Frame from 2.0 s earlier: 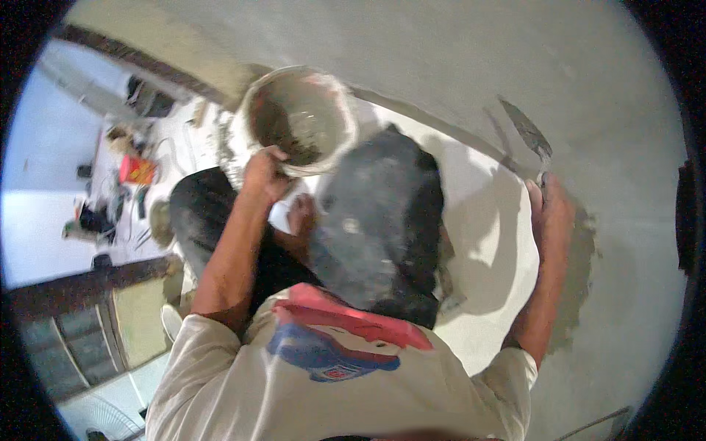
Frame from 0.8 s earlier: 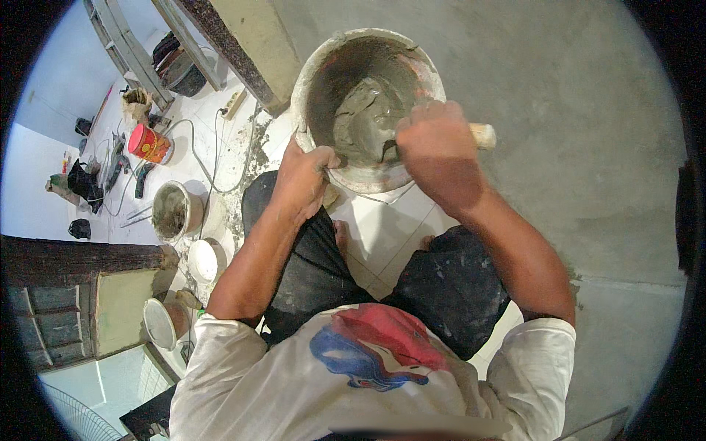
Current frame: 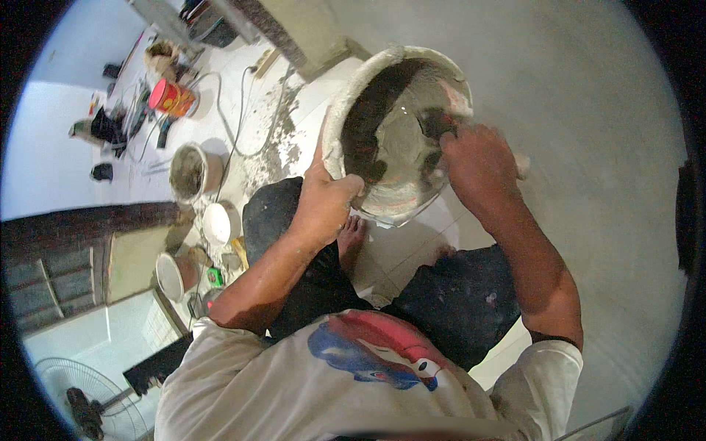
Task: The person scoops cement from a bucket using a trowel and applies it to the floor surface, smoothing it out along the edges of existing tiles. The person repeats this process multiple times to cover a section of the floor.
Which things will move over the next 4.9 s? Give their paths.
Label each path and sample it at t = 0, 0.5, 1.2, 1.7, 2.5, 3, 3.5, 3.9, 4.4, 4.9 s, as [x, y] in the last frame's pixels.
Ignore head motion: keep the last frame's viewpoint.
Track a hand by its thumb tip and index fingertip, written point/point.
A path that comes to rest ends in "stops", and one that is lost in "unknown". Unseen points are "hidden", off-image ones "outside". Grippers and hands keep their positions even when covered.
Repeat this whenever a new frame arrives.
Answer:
cement-coated mortar bucket: [397, 135] [357, 181] [250, 109] [216, 104] [205, 103] [208, 116] [204, 115] [210, 111] [213, 116] [202, 112]
wooden-handled pointed trowel: [439, 138] [411, 188] [551, 293] [552, 270] [545, 269] [550, 274] [555, 277] [550, 268] [545, 267] [540, 266]
left hand: [360, 182]/[362, 152] [328, 244]/[317, 207] [208, 158]/[213, 135] [175, 145]/[177, 135] [171, 153]/[170, 136] [171, 164]/[172, 149] [172, 167]/[171, 149] [175, 160]/[177, 141] [179, 166]/[179, 149] [171, 166]/[170, 149]
right hand: [451, 157]/[455, 152] [451, 214]/[453, 186] [544, 310]/[550, 304] [548, 283]/[553, 281] [539, 283]/[543, 283] [542, 284]/[547, 282] [551, 286]/[556, 285] [551, 280]/[554, 279] [538, 282]/[542, 283] [536, 277]/[539, 276]

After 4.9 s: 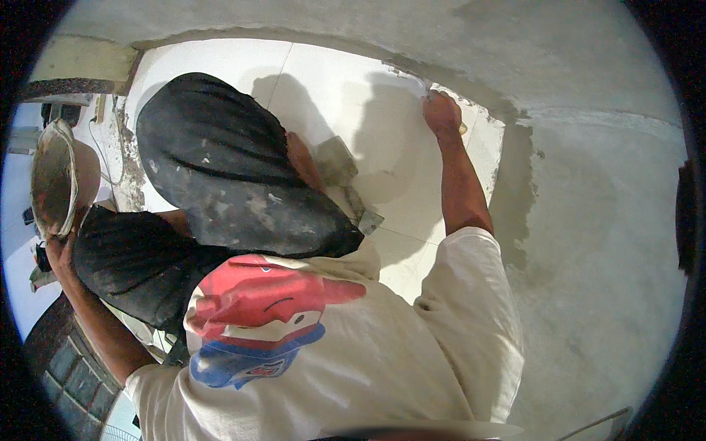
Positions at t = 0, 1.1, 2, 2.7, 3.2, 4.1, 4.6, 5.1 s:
wooden-handled pointed trowel: [422, 85] [458, 84] [448, 81] [455, 84] [429, 89] [431, 80] [451, 97] [463, 83]
right hand: [425, 98]/[431, 97] [461, 93]/[470, 90] [450, 91]/[459, 90] [462, 99]/[466, 99] [427, 103]/[435, 101] [430, 91]/[439, 90] [449, 111]/[457, 108] [467, 97]/[474, 94]

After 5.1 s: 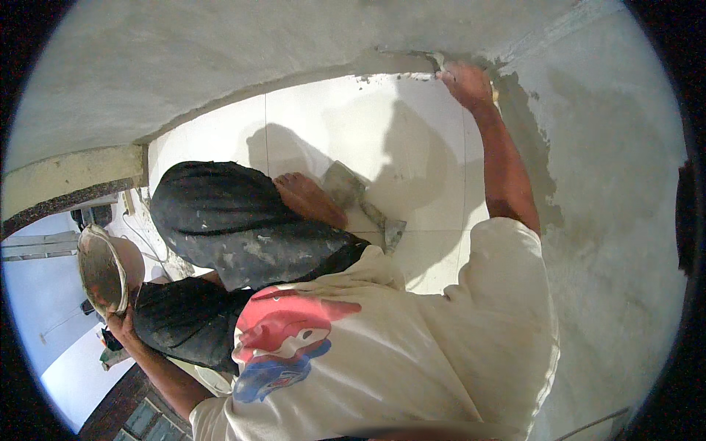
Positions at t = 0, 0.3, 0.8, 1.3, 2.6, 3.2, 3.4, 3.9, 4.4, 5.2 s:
cement-coated mortar bucket: [108, 269] [108, 261] [107, 261] [108, 261] [106, 261] [124, 237] [125, 241] [129, 231] [120, 221] [119, 214]
wooden-handled pointed trowel: [432, 64] [428, 68] [423, 62] [430, 64] [413, 69] [462, 73] [439, 68] [419, 58] [196, 100] [116, 193]
left hand: [118, 304]/[111, 292] [115, 299]/[109, 287] [116, 301]/[109, 288] [117, 302]/[111, 290] [111, 301]/[107, 289] [134, 285]/[128, 276] [131, 279]/[129, 270] [130, 274]/[129, 264] [129, 258]/[128, 255] [132, 247]/[111, 235]
right hand: [441, 76]/[448, 70] [436, 80]/[443, 76] [429, 75]/[439, 73] [433, 72]/[446, 68] [428, 74]/[429, 71] [473, 77]/[475, 76] [457, 71]/[461, 69] [425, 62]/[434, 57] [226, 113]/[226, 87] [127, 188]/[131, 181]

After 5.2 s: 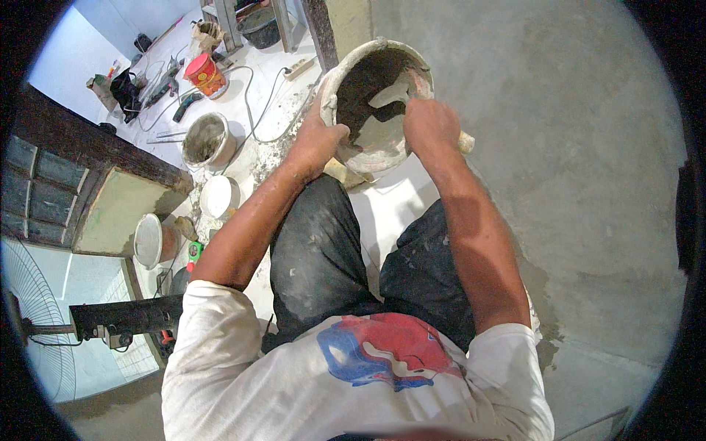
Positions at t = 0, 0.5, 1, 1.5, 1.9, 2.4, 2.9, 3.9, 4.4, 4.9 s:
cement-coated mortar bucket: [377, 105] [380, 91] [382, 97] [387, 95] [374, 96] [356, 107] [312, 97] [288, 88] stops
wooden-handled pointed trowel: [399, 97] [400, 94] [398, 97] [393, 88] [395, 93] [532, 225] [521, 271] [529, 282] [520, 266] [516, 267]
left hand: [343, 131]/[337, 90] [355, 126]/[348, 94] [363, 128]/[351, 93] [362, 130]/[359, 108] [351, 122]/[349, 117] [314, 123]/[314, 119] [269, 113]/[270, 108] [244, 109]/[245, 106] stops
right hand: [417, 117]/[416, 116] [419, 107]/[421, 107] [417, 107]/[419, 109] [414, 104]/[415, 104] [420, 119]/[426, 115] [520, 236]/[527, 228] [517, 286]/[522, 285] [525, 295]/[531, 291] [514, 278]/[520, 279] [512, 281]/[517, 280]

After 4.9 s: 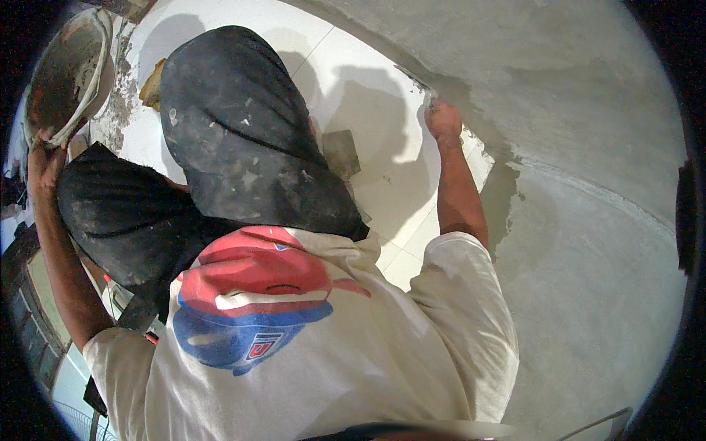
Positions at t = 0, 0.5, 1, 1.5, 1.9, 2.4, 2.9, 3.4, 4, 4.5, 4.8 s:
cement-coated mortar bucket: [71, 75] [75, 72] [69, 81] [70, 78] [72, 74] [72, 75] [73, 72] [77, 66] [79, 63] [77, 68] [69, 79]
wooden-handled pointed trowel: [427, 92] [429, 91] [435, 81] [446, 88] [441, 107] [434, 99] [440, 94] [447, 91] [429, 78] [428, 78] [457, 105]
right hand: [427, 109]/[434, 106] [423, 104]/[431, 103] [432, 95]/[440, 92] [444, 102]/[451, 100] [440, 123]/[447, 118] [434, 112]/[441, 111] [438, 110]/[446, 106] [453, 109]/[461, 107] [434, 95]/[436, 94] [437, 98]/[438, 95] [464, 118]/[468, 116]

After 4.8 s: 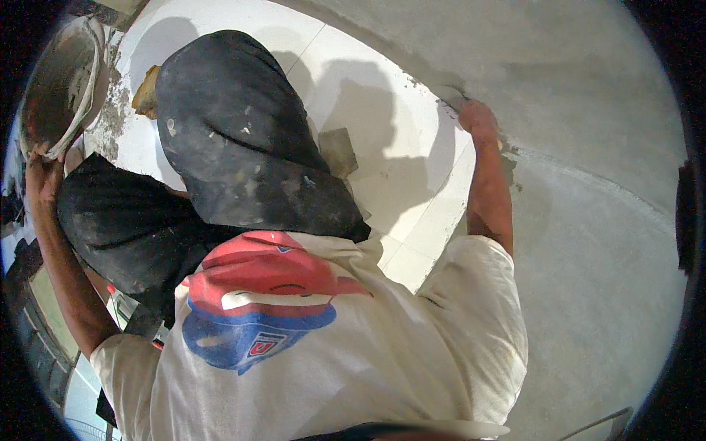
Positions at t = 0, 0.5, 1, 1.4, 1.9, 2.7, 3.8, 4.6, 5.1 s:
cement-coated mortar bucket: [64, 86] [64, 83] [62, 85] [68, 76] [72, 72] [77, 59] [84, 67] [71, 58] [68, 60]
wooden-handled pointed trowel: [456, 100] [443, 111] [460, 101] [434, 87] [426, 80] [105, 10] [117, 20] [88, 35] [84, 53]
left hand: [49, 144]/[49, 140] [45, 145]/[46, 142] [46, 143]/[45, 142] [48, 135]/[51, 118] [51, 134]/[55, 114] [65, 120]/[64, 102] [72, 110]/[65, 86] [65, 114]/[57, 95] [62, 120]/[57, 102]
right hand: [463, 114]/[467, 111] [437, 126]/[444, 124] [458, 112]/[464, 107] [433, 103]/[441, 104] [425, 97]/[432, 99] outside [141, 1]/outside [107, 23]/[113, 14] [103, 37]/[110, 30]

